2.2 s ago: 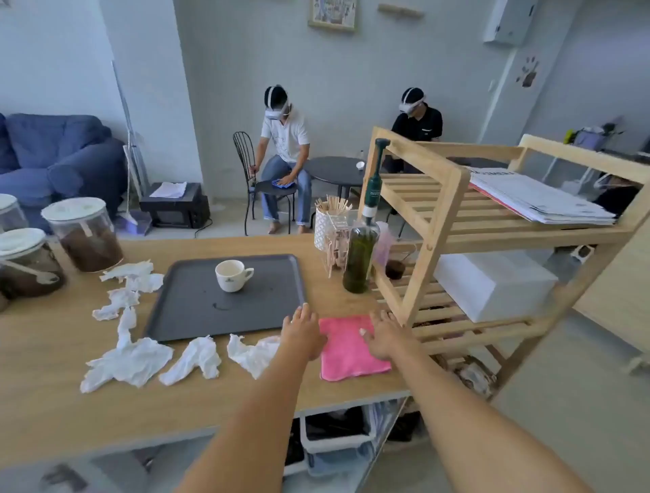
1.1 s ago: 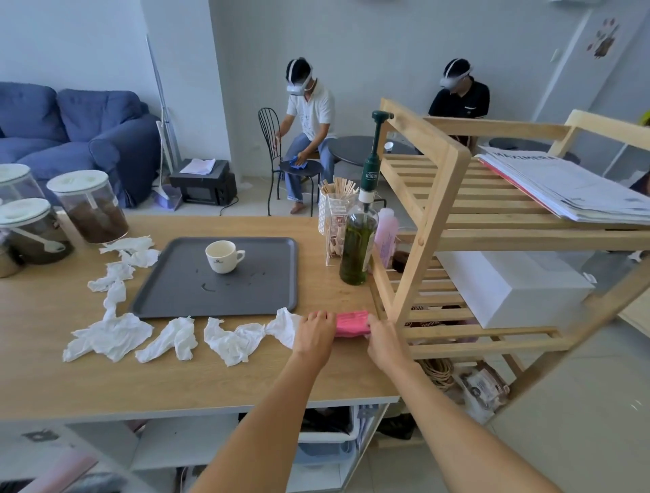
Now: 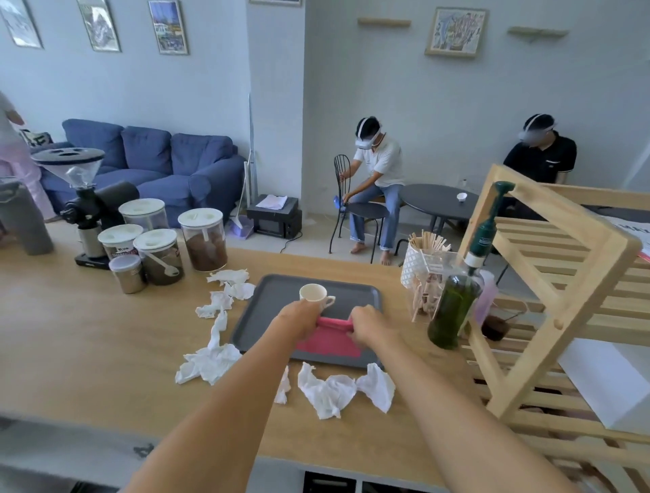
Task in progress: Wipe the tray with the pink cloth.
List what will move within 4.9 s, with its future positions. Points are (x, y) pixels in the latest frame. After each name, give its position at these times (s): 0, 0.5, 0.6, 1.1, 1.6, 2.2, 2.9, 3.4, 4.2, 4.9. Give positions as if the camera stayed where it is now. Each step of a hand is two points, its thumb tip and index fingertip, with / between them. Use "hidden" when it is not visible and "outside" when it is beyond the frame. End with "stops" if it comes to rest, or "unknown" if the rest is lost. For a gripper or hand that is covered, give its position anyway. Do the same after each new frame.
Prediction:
pink cloth: (331, 338) (322, 327) (319, 341) (312, 344) (329, 340) (349, 321) (311, 337) (281, 322) (315, 329) (348, 318)
left hand: (310, 317)/(318, 311) (299, 324)/(302, 323) (297, 341)/(301, 341) (290, 337)/(277, 329) (252, 317)/(244, 302) (247, 315)/(243, 302) stops
right hand: (355, 331)/(352, 333) (342, 333)/(333, 324) (341, 352)/(336, 345) (313, 359)/(307, 339) (327, 354)/(328, 332) (342, 334)/(351, 313) (309, 356)/(308, 329) (276, 340)/(283, 313) (313, 348)/(313, 324) (343, 333)/(346, 311)

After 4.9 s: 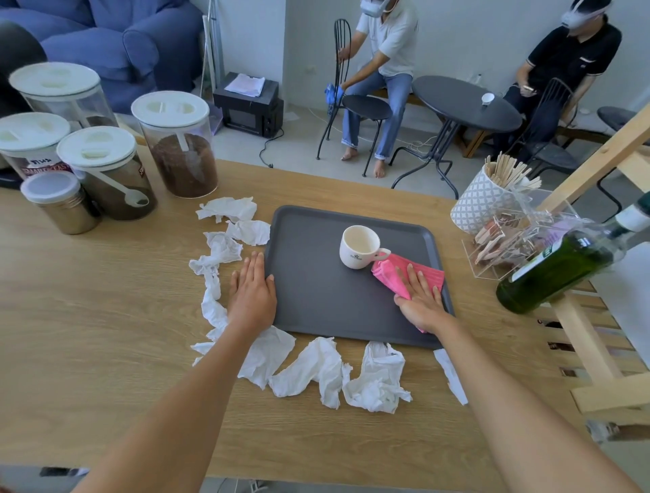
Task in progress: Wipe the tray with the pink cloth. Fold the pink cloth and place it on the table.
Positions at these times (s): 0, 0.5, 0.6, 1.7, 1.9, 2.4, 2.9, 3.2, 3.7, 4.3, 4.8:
pink cloth: (407, 278) (384, 302) (369, 304) (319, 287) (324, 290) (330, 286) (367, 298) (421, 292) (537, 313) (522, 376) (527, 393)
left hand: (267, 273)/(257, 251) (265, 272)/(258, 251) (265, 272)/(257, 251) (265, 273)/(258, 252) (270, 272)/(258, 252) (339, 318)/(320, 287) (343, 307)/(338, 305) (395, 274)/(395, 269) (498, 305)/(507, 300) (493, 401)/(499, 374) (526, 400)/(509, 359)
right hand: (398, 296)/(399, 265) (373, 322)/(372, 287) (363, 328)/(354, 291) (331, 314)/(307, 274) (346, 313)/(332, 289) (367, 305)/(361, 308) (409, 301)/(385, 287) (476, 286)/(441, 284) (576, 315)/(553, 302) (561, 424)/(541, 381) (552, 406)/(543, 365)

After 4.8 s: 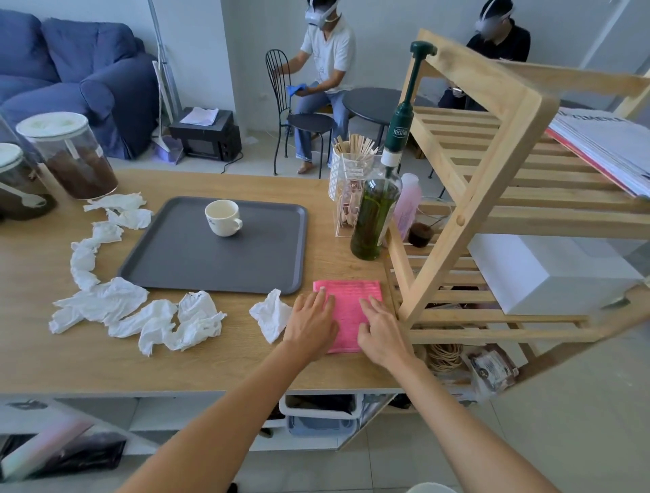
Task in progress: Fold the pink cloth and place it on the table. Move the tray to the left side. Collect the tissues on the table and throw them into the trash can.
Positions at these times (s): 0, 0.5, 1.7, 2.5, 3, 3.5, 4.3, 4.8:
gray tray: (219, 245) (219, 245) (227, 247) (241, 231) (247, 224) (245, 220) (250, 217) (250, 217)
left hand: (338, 316)/(332, 289) (337, 308)/(325, 280) (169, 279)/(173, 260) (188, 259)/(187, 241) (195, 245)/(192, 230) (179, 254)/(176, 242) (151, 305)/(139, 284) (134, 310)/(127, 290)
right hand: (363, 321)/(363, 291) (351, 304)/(363, 280) (226, 278)/(239, 259) (242, 261)/(252, 246) (248, 248)/(256, 234) (223, 255)/(238, 241) (186, 304)/(209, 281) (224, 301)/(253, 281)

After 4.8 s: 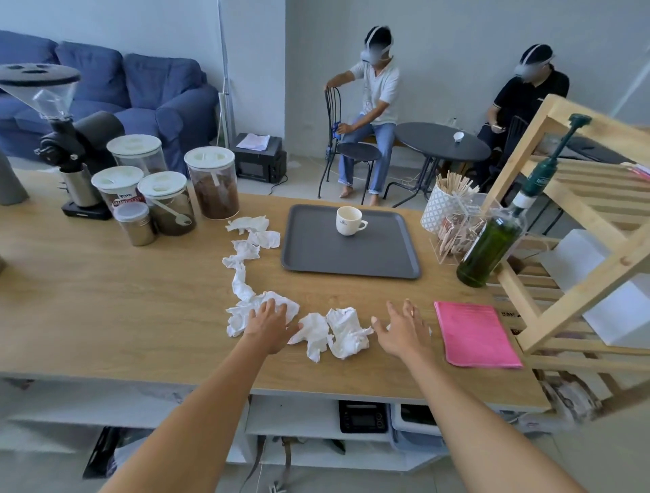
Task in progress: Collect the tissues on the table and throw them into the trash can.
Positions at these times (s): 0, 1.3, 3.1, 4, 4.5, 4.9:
crumpled white tissues: (260, 311) (299, 328) (525, 448) hidden hidden outside
crumpled white tissues: (348, 332) (347, 348) outside outside outside outside
left hand: (301, 320)/(282, 302) (279, 325)/(289, 320) (586, 447)/(594, 437) outside outside outside
right hand: (375, 317)/(391, 301) (355, 340)/(347, 334) outside outside outside outside

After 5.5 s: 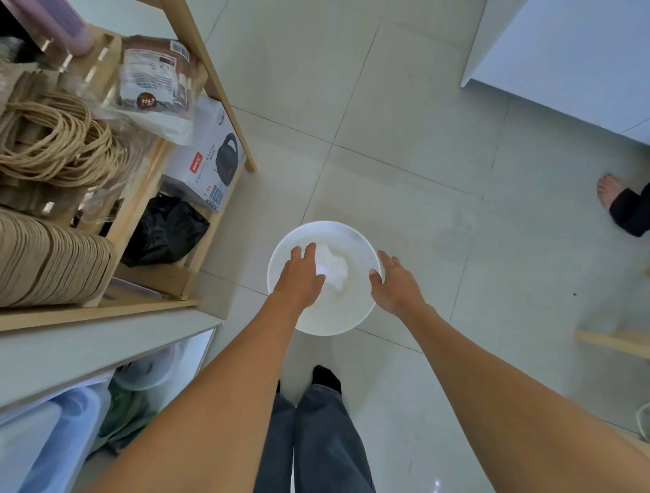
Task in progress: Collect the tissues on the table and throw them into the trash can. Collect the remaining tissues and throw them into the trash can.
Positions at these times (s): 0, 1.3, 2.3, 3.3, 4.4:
left hand: (322, 273)/(309, 241) (141, 409)/(66, 285) unknown
right hand: (372, 271)/(379, 251) (320, 328)/(341, 217) unknown

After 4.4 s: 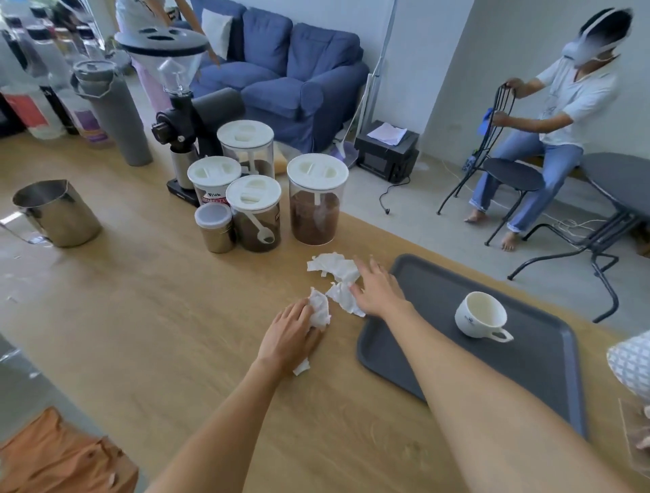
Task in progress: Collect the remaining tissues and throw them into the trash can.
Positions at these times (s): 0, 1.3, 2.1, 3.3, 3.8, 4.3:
twisted white tissues: (316, 313) (310, 361) outside outside hidden hidden
small crumpled white tissues: (340, 278) (391, 320) outside hidden outside outside
left hand: (322, 324)/(312, 309) (338, 329)/(320, 326) outside outside outside outside
right hand: (351, 282)/(356, 255) (410, 315)/(409, 313) outside unknown

